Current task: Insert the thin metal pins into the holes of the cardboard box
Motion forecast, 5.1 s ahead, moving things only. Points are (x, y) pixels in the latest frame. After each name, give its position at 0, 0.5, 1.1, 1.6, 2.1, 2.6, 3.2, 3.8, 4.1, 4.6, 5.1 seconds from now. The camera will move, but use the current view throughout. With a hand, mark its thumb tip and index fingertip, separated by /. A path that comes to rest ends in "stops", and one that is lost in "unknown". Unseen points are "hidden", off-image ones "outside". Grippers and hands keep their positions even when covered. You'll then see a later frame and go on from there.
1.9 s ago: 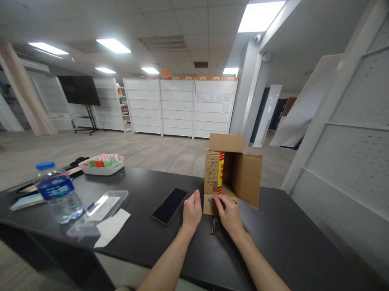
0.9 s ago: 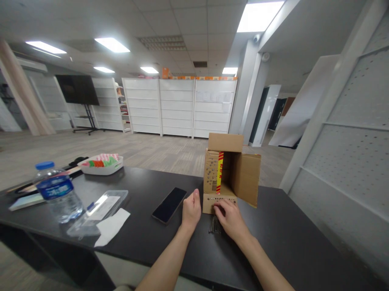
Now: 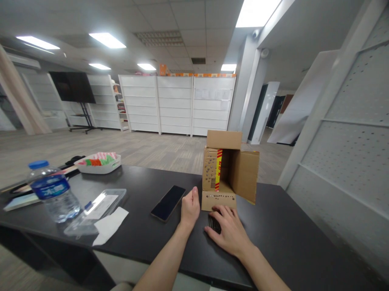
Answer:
thin metal pin: hidden hidden hidden hidden (214, 202) (217, 194) (213, 195) (214, 197) (214, 198) hidden hidden
right hand: (209, 227)/(209, 218) (207, 227)/(209, 218) (207, 227)/(208, 217) (208, 219)/(208, 218) (215, 203)/(212, 206) (222, 191)/(218, 193) (215, 195)/(213, 196) (216, 199)/(213, 198) (218, 200)/(214, 199) (211, 223)/(209, 217) (210, 225)/(208, 219)

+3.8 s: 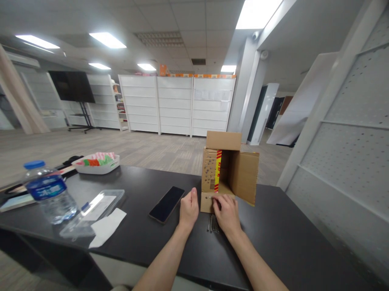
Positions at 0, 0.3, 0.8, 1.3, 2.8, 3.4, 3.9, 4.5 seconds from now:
thin metal pin: (208, 225) (208, 225) hidden hidden hidden (208, 216) (217, 197) (217, 195)
right hand: (216, 200)/(212, 199) (217, 202)/(214, 201) (210, 226)/(208, 219) (209, 227)/(207, 221) (208, 227)/(206, 222) (211, 219)/(208, 221) (223, 198)/(217, 199) (222, 196)/(217, 194)

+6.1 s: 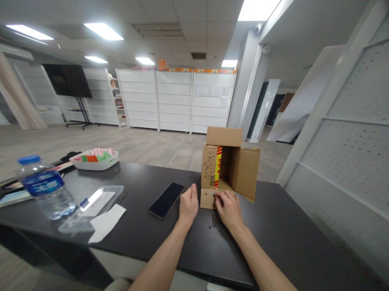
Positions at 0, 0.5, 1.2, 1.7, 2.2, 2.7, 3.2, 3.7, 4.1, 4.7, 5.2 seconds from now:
thin metal pin: (210, 221) hidden hidden hidden hidden hidden (208, 216) (213, 208) (218, 192) stops
right hand: (218, 197)/(215, 196) (216, 209)/(214, 207) (211, 227)/(209, 220) (211, 227)/(208, 220) (210, 227)/(207, 220) (210, 224)/(207, 219) (211, 218)/(208, 218) (216, 208)/(212, 210) (223, 192)/(219, 193) (224, 191)/(220, 191) (220, 194)/(215, 193)

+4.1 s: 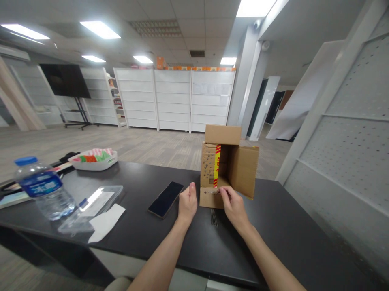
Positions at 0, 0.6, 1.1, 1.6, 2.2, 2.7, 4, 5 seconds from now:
right hand: (222, 190)/(218, 192) (223, 189)/(219, 189) (218, 192)/(214, 191) (217, 192)/(215, 192) (219, 195)/(216, 194) (218, 202)/(214, 200) (213, 224)/(208, 215) (210, 223)/(208, 216)

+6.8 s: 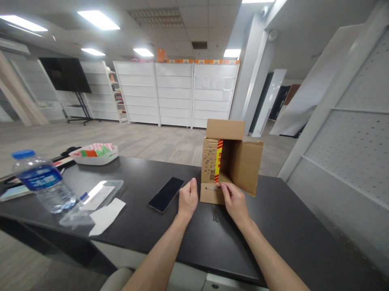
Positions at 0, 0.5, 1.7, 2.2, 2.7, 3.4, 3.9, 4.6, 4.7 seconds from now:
thin metal pin: (213, 213) (213, 213) (213, 213) hidden hidden hidden hidden (209, 208) (210, 206)
right hand: (223, 187)/(219, 186) (220, 188)/(218, 188) (221, 198)/(218, 197) (216, 212)/(213, 210) (214, 217)/(210, 213) (214, 222)/(210, 215) (212, 219)/(209, 215) (213, 211)/(209, 211) (214, 209)/(210, 210)

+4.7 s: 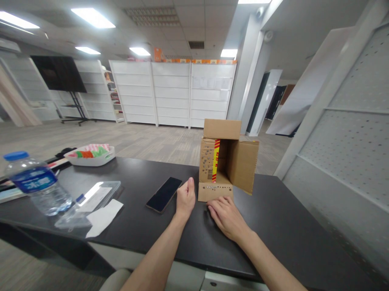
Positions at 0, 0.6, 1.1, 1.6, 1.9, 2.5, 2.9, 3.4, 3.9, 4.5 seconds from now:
thin metal pin: (207, 205) (217, 186) (222, 184) (220, 185) (218, 184) (216, 185) (216, 186) (218, 188) hidden hidden
right hand: (211, 208)/(208, 209) (220, 187)/(215, 189) (226, 186)/(221, 185) (224, 186)/(220, 185) (223, 187)/(218, 185) (220, 187)/(217, 187) (219, 188)/(216, 188) (221, 190)/(218, 190) (222, 192)/(219, 192) (216, 210)/(211, 208)

